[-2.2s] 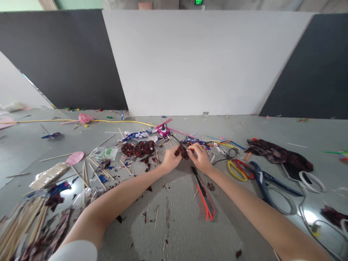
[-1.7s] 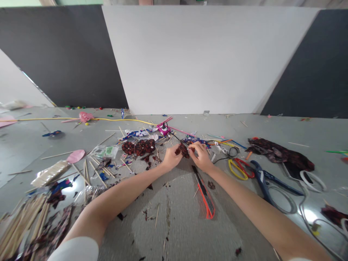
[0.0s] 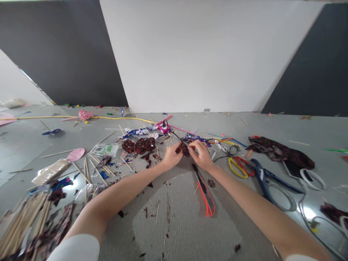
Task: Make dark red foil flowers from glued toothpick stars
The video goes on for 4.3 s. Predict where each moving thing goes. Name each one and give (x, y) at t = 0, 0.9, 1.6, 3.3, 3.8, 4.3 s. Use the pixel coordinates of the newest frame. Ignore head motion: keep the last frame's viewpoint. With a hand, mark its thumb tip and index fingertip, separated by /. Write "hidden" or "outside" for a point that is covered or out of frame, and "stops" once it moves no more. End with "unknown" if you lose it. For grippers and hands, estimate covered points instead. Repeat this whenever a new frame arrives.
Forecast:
dark red foil flower: (183, 149) (184, 149) (184, 148) (179, 145) (179, 144) (175, 142)
single wooden toothpick: (189, 146) (190, 147) (202, 145) hidden hidden hidden
small bunch of toothpicks: hidden hidden outside outside outside (193, 160)
left hand: (183, 151)/(182, 152) (182, 151)/(182, 152) (182, 152)/(185, 151) (179, 147)/(179, 148) (179, 147)/(179, 148) (176, 144)/(177, 145)
right hand: (190, 149)/(188, 149) (191, 149)/(188, 148) (205, 145)/(200, 145) outside outside (194, 163)/(196, 167)

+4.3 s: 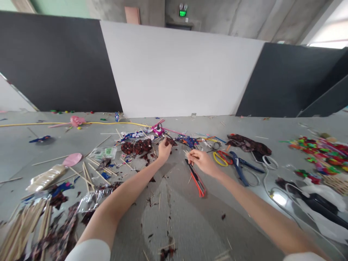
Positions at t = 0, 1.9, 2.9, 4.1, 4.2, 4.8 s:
small bunch of toothpicks: (187, 154) (182, 158) (181, 160) (188, 142) (191, 143) (195, 144)
right hand: (188, 156)/(189, 159) (191, 164)/(193, 162) (186, 159)/(185, 160) (189, 143)/(190, 149) (191, 141)/(191, 150) (199, 139)/(196, 152)

